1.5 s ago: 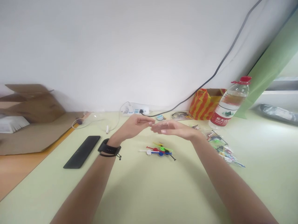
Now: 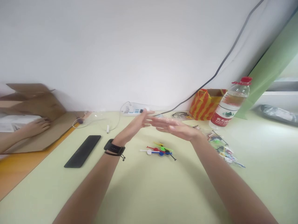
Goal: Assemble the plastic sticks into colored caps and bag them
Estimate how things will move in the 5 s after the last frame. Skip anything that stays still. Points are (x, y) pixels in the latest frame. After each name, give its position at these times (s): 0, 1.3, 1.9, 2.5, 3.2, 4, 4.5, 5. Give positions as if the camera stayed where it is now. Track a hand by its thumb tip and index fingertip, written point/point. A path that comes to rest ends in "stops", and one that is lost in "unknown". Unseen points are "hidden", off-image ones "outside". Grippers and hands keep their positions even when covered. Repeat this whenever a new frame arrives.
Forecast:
small clear plastic bag: (156, 121) (156, 124) (157, 124) (156, 124) (162, 125) (154, 127) stops
left hand: (147, 110)/(157, 113) (151, 130)/(151, 129) (153, 130)/(154, 121) (150, 129)/(151, 124) (168, 143)/(175, 120) (153, 137)/(156, 118) (153, 137)/(155, 116) (154, 135)/(154, 114)
right hand: (168, 127)/(153, 119) (182, 118)/(159, 112) (183, 117)/(158, 111) (185, 116)/(158, 112) (170, 109)/(159, 123) (159, 129)/(158, 120) (159, 124)/(161, 124) (160, 122)/(162, 123)

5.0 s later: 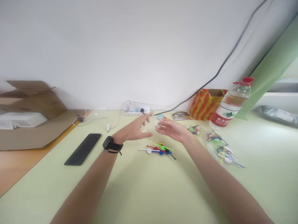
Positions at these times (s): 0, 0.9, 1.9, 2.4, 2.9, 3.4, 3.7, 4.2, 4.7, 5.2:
small clear plastic bag: (152, 126) (153, 128) (149, 126) (149, 126) (150, 127) (150, 127) (151, 129) (156, 131) (151, 130) (150, 129)
yellow plastic stick with cap: (159, 145) (159, 145) (159, 145) (170, 138) (170, 141) (173, 130) (170, 116) (160, 129) (147, 135) (146, 134)
left hand: (153, 135)/(154, 113) (152, 138)/(154, 117) (146, 134)/(145, 118) (146, 135)/(147, 119) (146, 135)/(149, 120) (146, 132)/(149, 121) (148, 132)/(153, 123) (154, 134)/(162, 127) (150, 130)/(157, 124) (149, 130)/(155, 124)
right hand: (160, 122)/(161, 122) (158, 126)/(161, 125) (163, 140)/(159, 140) (168, 132)/(165, 128) (172, 136)/(168, 138) (177, 128)/(177, 130) (178, 116)/(175, 114) (165, 125)/(167, 123) (171, 136)/(171, 137) (171, 145)/(169, 145)

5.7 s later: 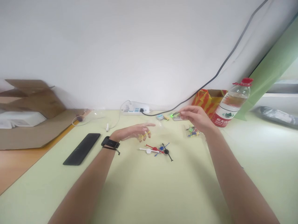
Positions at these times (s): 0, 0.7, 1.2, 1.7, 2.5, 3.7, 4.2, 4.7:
small clear plastic bag: (150, 129) (153, 134) (154, 134) (155, 136) (147, 131) (154, 135) (149, 132) (147, 132)
yellow plastic stick with cap: (145, 135) (150, 138) (150, 139) (151, 141) (144, 136) hidden hidden hidden
green plastic stick with cap: (171, 116) (154, 131) (156, 132) (154, 138) (145, 134) (153, 138) (148, 134) (146, 134)
blue plastic stick with cap: (162, 148) (162, 148) (162, 148) (162, 148) (163, 143) (152, 137) (142, 138) (141, 138)
left hand: (148, 131)/(156, 126) (153, 132)/(162, 126) (155, 134)/(164, 128) (158, 137)/(167, 129) (147, 129)/(155, 125) (155, 134)/(166, 128) (150, 130)/(159, 128) unknown
right hand: (181, 114)/(179, 114) (165, 126)/(162, 128) (166, 126)/(164, 128) (164, 132)/(166, 131) (169, 141)/(168, 141) (164, 120)/(161, 134) (168, 121)/(168, 126) (170, 160)/(167, 158)

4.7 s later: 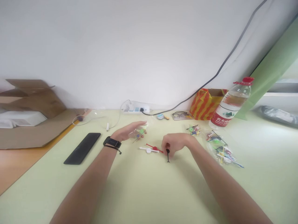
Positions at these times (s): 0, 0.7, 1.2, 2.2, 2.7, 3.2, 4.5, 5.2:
small clear plastic bag: (147, 132) (145, 132) (151, 134) (153, 134) (154, 135) (154, 131) (154, 129) (156, 131)
green plastic stick with cap: (147, 134) (144, 134) (150, 136) (153, 136) (154, 136) (155, 131) (150, 130) (153, 132)
blue plastic stick with cap: (141, 138) (139, 137) (144, 141) (147, 141) hidden hidden hidden hidden
black plastic stick with cap: (168, 151) (171, 116) (168, 117) (157, 129) (155, 135) (155, 135) (156, 130) (159, 134)
red plastic stick with cap: (155, 149) (155, 149) (155, 149) (155, 149) (155, 149) (155, 149) (153, 148) (169, 110)
right hand: (170, 160)/(167, 157) (172, 118)/(172, 119) (174, 110)/(172, 110) (161, 125)/(159, 125) (162, 125)/(160, 134) (169, 118)/(168, 121) (154, 155)/(153, 154) (177, 105)/(175, 105)

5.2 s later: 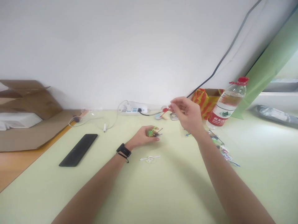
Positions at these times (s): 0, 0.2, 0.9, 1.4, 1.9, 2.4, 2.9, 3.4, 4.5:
small clear plastic bag: (154, 131) (153, 131) (156, 133) (156, 133) (156, 134) (155, 131) (156, 132) (156, 133) (157, 137)
black plastic stick with cap: (156, 134) (156, 134) (157, 135) (158, 136) (158, 137) (156, 134) (158, 134) (158, 135) (159, 139)
red plastic stick with cap: (165, 110) (162, 115) (162, 128) (162, 131) (163, 132) (160, 131) (161, 131) (161, 132) (162, 137)
left hand: (160, 139)/(160, 132) (160, 139)/(160, 133) (161, 141)/(162, 134) (162, 142)/(164, 133) (162, 142)/(164, 134) (160, 139)/(161, 133) (162, 139)/(163, 134) (161, 141)/(163, 134) (161, 146)/(165, 140)
right hand: (173, 105)/(172, 105) (168, 111)/(166, 112) (166, 121)/(162, 124) (167, 124)/(165, 128) (166, 124)/(164, 128) (169, 125)/(164, 126) (163, 127)/(163, 128) (160, 126)/(167, 131) (159, 136)/(165, 136)

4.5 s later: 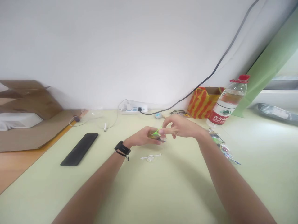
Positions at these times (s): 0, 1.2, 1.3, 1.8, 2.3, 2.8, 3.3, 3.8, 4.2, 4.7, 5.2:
small clear plastic bag: (157, 136) (158, 139) (158, 138) (152, 132) stops
red plastic stick with cap: (162, 136) (162, 139) (162, 138) (161, 137) (159, 135) (158, 134) (157, 132) (157, 133) stops
white plastic stick with cap: (150, 158) (150, 158) (150, 158) (150, 158) (147, 146) (157, 116) (155, 119) (156, 117) (156, 121) hidden hidden
left hand: (162, 145)/(166, 139) (162, 143)/(165, 141) (162, 142)/(165, 139) (157, 139)/(158, 133) (158, 138)/(158, 137) (158, 128)/(160, 122) (151, 119)/(153, 117) (152, 124)/(154, 125) (153, 124)/(152, 129) (149, 121)/(152, 119) (149, 123)/(152, 125)
right hand: (159, 135)/(165, 135) (166, 137)/(167, 142) (166, 133)/(166, 137) (156, 144)/(156, 143) (149, 148)/(148, 150) (159, 119)/(157, 119) (161, 122)/(159, 126) (162, 120)/(160, 121) (162, 122)/(158, 125) (160, 125)/(159, 129) (161, 126)/(159, 133)

